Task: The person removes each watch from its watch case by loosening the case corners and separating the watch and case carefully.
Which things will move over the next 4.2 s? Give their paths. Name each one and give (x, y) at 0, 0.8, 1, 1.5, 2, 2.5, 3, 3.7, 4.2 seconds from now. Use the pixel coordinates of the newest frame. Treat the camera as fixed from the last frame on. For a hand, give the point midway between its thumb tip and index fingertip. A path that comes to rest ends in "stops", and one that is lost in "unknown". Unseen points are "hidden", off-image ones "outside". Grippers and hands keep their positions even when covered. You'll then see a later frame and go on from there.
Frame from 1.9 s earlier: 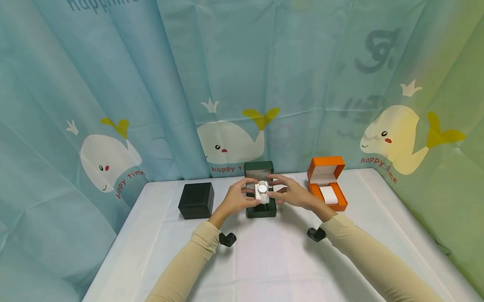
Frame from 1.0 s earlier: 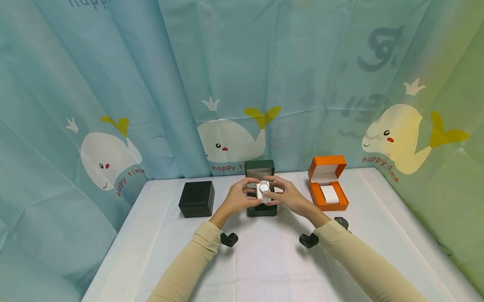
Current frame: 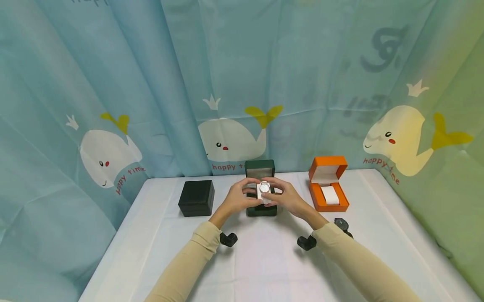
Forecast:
white wristwatch: (265, 190) (266, 191) (266, 191) (267, 192) (268, 193) (274, 194) stops
right hand: (261, 188) (262, 189) (263, 190) (263, 191) (264, 193) (269, 193) (270, 190) (273, 188) (273, 189)

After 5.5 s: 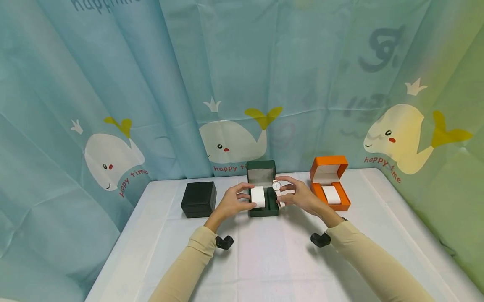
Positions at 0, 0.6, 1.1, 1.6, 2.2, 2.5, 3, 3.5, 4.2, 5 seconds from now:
white wristwatch: (278, 189) (278, 188) (275, 192) (271, 204) (265, 221) (262, 225) (261, 229) (261, 232) (265, 233) (265, 233)
right hand: (277, 189) (277, 189) (274, 194) (269, 206) (263, 225) (261, 229) (258, 233) (259, 235) (263, 238) (264, 238)

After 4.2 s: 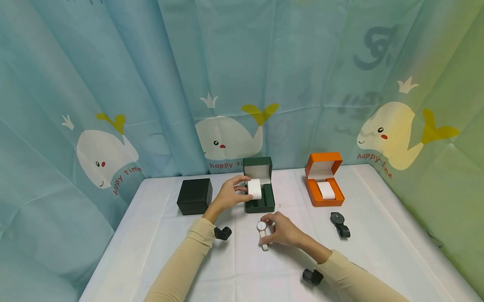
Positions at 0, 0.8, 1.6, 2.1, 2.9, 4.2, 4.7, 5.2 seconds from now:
left hand: (251, 188) (252, 188) (253, 188) (254, 189) (257, 188) (259, 193) stops
right hand: (260, 233) (261, 234) (260, 229) (263, 226) (268, 225) (271, 221) stops

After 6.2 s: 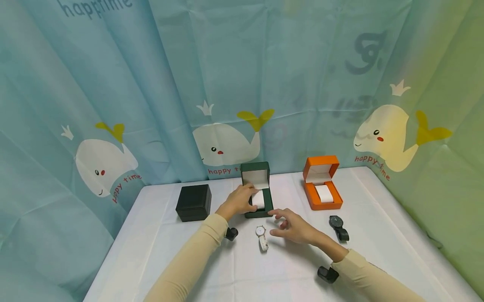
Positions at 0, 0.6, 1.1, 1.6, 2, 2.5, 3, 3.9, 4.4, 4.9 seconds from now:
left hand: (259, 200) (259, 200) (258, 198) (250, 198) (239, 197) (227, 194) (211, 192) (190, 196) (186, 199) (183, 200)
right hand: (269, 224) (269, 222) (269, 219) (267, 216) (264, 213) (252, 210) (238, 209) (216, 205) (206, 201) (199, 198)

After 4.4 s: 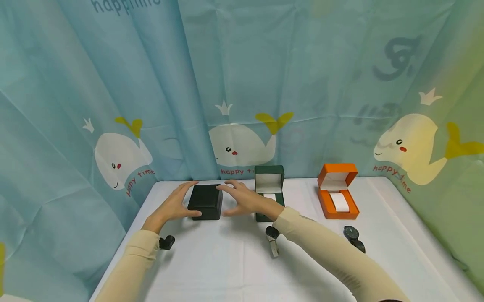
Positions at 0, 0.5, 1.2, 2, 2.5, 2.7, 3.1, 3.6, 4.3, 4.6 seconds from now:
right hand: (219, 201) (211, 198) (208, 200) (208, 201) (209, 202) (208, 202) (208, 202) (208, 201) (208, 194) (209, 190)

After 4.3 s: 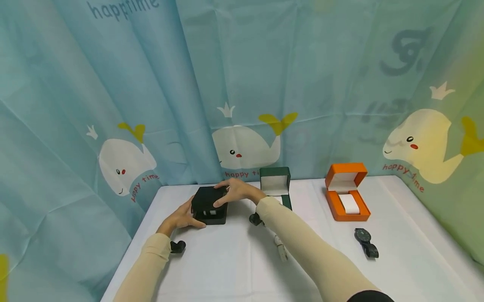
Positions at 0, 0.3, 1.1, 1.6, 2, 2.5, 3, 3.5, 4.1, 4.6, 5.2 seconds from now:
right hand: (213, 197) (213, 194) (217, 178) (219, 173) (219, 173) (220, 172) (224, 175) (226, 192) (218, 203) stops

